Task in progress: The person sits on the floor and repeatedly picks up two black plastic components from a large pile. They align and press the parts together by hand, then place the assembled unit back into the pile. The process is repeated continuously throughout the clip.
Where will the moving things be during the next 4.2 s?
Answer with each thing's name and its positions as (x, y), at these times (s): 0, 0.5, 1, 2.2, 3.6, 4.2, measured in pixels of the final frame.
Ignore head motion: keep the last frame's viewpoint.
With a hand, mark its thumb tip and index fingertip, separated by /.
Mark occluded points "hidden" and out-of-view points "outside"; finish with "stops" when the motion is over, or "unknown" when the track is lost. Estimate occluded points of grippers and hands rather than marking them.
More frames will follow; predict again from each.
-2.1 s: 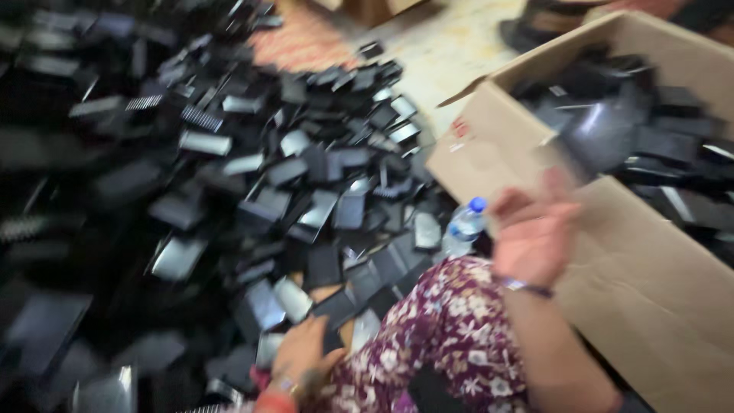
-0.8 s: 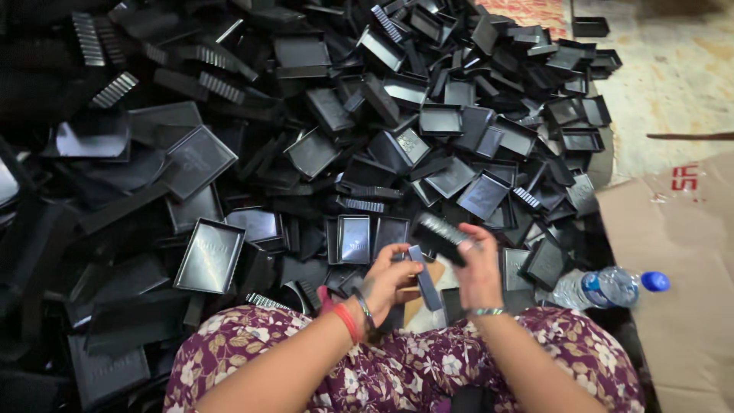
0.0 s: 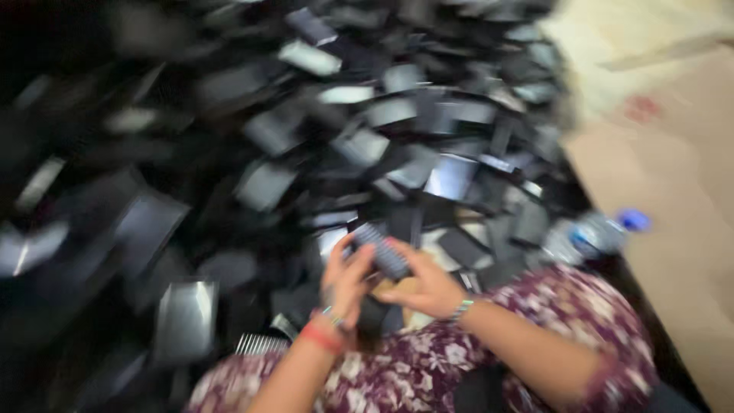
black plastic tray half: hidden hidden hidden (372, 232) (365, 245) (379, 250)
black ribbed plastic case half: hidden hidden hidden (425, 234) (382, 233) (385, 243)

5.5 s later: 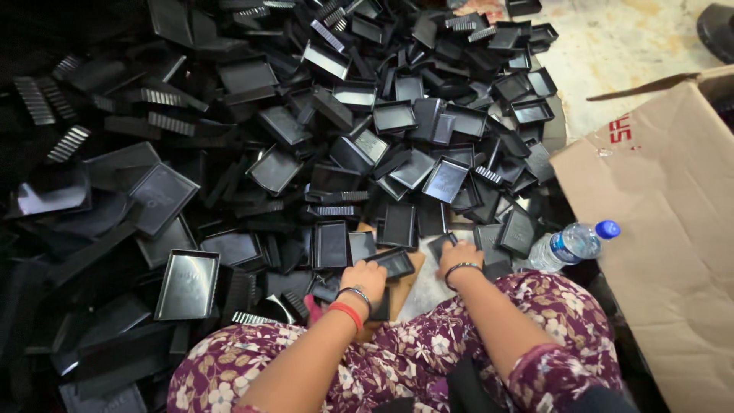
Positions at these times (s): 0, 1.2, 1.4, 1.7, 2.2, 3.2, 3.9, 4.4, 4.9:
black plastic tray half: (392, 264) (384, 255) (395, 256) (396, 257) (409, 229) hidden hidden hidden hidden
black ribbed plastic case half: (445, 248) (423, 236) (401, 241) (401, 251) (409, 225) hidden hidden hidden hidden
black plastic tray half: hidden hidden hidden hidden hidden (357, 262) (388, 253) (390, 249) (401, 259)
black ribbed plastic case half: hidden hidden hidden hidden hidden (431, 246) (408, 246) stops
left hand: (382, 284)/(380, 275) (391, 249)/(358, 207) (397, 259)/(362, 212) (404, 257)/(376, 225) (371, 230)/(369, 239) (364, 252)/(352, 247) (379, 243)/(374, 216) (402, 256)/(381, 230) (396, 263)/(381, 214)
right hand: (440, 268)/(451, 247) (448, 237)/(432, 231) (421, 253)/(411, 236) (407, 286)/(405, 250) (425, 238)/(422, 257) (426, 247)/(420, 251) (423, 253)/(407, 248) (426, 256)/(409, 249) (427, 258)/(414, 242)

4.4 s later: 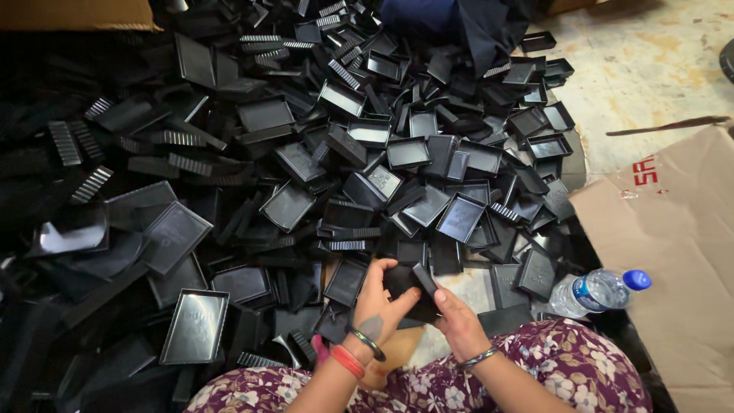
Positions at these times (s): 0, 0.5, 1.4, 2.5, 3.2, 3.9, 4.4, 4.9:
black plastic tray half: (403, 287) (414, 298) (419, 277) hidden hidden hidden hidden hidden
black ribbed plastic case half: (425, 283) (425, 287) (425, 269) hidden hidden hidden hidden hidden
black plastic tray half: (345, 281) (345, 281) (345, 281) (339, 283) (407, 286) (416, 292) (441, 265) hidden
black ribbed plastic case half: hidden hidden hidden (453, 298) (433, 295) (428, 290) (446, 256) hidden
left hand: (415, 294)/(393, 266) (409, 303)/(393, 250) (409, 274)/(399, 255) (383, 268)/(375, 268) (409, 295)/(394, 253) (415, 286)/(409, 271) (406, 271)/(404, 269) (391, 300)/(396, 284)
right hand: (440, 293)/(422, 285) (441, 297)/(427, 279) (433, 289)/(437, 267) (455, 276)/(450, 277) (436, 303)/(424, 277) (425, 300)/(424, 269) (477, 263)/(476, 258) (438, 265)/(435, 245)

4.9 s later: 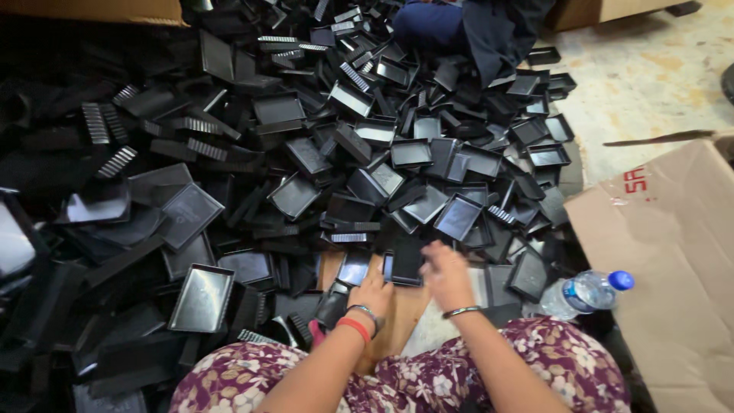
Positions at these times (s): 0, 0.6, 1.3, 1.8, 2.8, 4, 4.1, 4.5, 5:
black plastic tray half: hidden hidden hidden hidden (371, 289) (409, 270) (416, 269) (417, 280) hidden
black ribbed plastic case half: hidden hidden hidden hidden (434, 269) (421, 266) (424, 266) (418, 276) hidden
black plastic tray half: hidden hidden (438, 285) (430, 335) stops
left hand: (388, 296)/(395, 281) (347, 270)/(342, 262) (319, 260)/(308, 252) (391, 265)/(388, 260) (394, 306)/(398, 297) (423, 271)/(402, 253) (415, 258)/(402, 250) (400, 240)/(396, 259) (387, 286)/(384, 282)
right hand: (435, 263)/(433, 242) (424, 265)/(429, 264) (431, 336)/(409, 283) (427, 275)/(422, 263) (424, 278)/(440, 253) (429, 279)/(423, 258) (423, 287)/(421, 256) (433, 279)/(431, 268) (515, 257)/(511, 245)

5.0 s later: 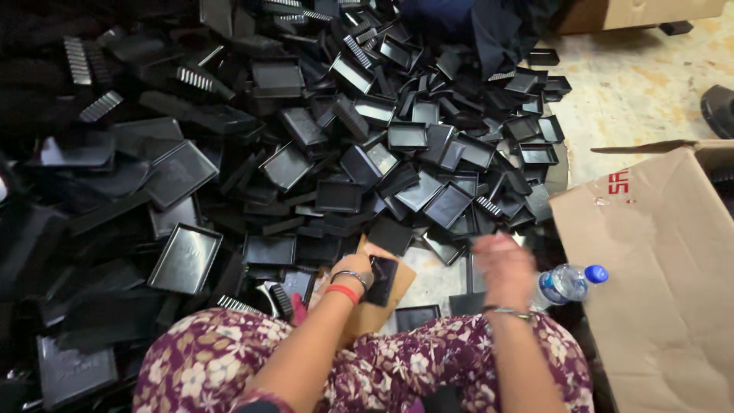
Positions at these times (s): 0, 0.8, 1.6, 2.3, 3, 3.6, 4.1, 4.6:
black ribbed plastic case half: hidden (455, 241) (446, 255) (438, 258) (439, 257) (442, 247) (421, 258) hidden
black plastic tray half: hidden hidden hidden hidden (396, 260) (429, 247) (416, 258) hidden
left hand: (371, 268)/(369, 264) (376, 258)/(385, 240) (387, 240)/(401, 218) (397, 256)/(394, 254) (397, 269)/(402, 250) (432, 241)/(416, 225) (423, 228)/(403, 233) (326, 201)/(320, 188)
right hand: (499, 248)/(496, 237) (446, 243)/(461, 230) (466, 244)/(451, 243) (452, 249)/(434, 251) (447, 249)/(435, 247) (452, 243)/(445, 232) (422, 262)/(423, 255) (617, 240)/(620, 220)

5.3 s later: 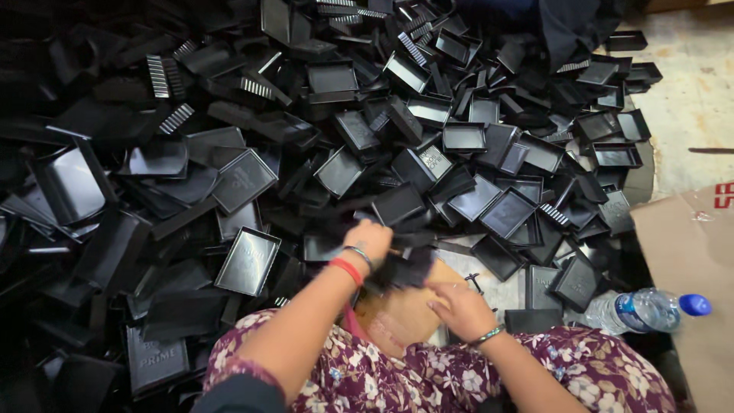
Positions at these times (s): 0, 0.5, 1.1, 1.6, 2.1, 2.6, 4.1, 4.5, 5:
black plastic case half: hidden (460, 278) (438, 278) (457, 266) (438, 268) (450, 265) (475, 281) (489, 271) (504, 276)
left hand: (387, 244)/(385, 240) (426, 255)/(418, 241) (401, 269)/(382, 252) (416, 243)/(418, 238) (429, 282)/(407, 243) (431, 269)/(429, 234) (438, 267)/(429, 252) (426, 343)/(447, 310) (456, 347)/(444, 335)
right hand: (430, 305)/(430, 279) (457, 277)/(479, 249) (442, 282)/(436, 260) (465, 265)/(460, 252) (443, 284)/(444, 254) (457, 277)/(449, 256) (484, 273)/(484, 258) (525, 254)/(482, 243) (548, 259)/(491, 243)

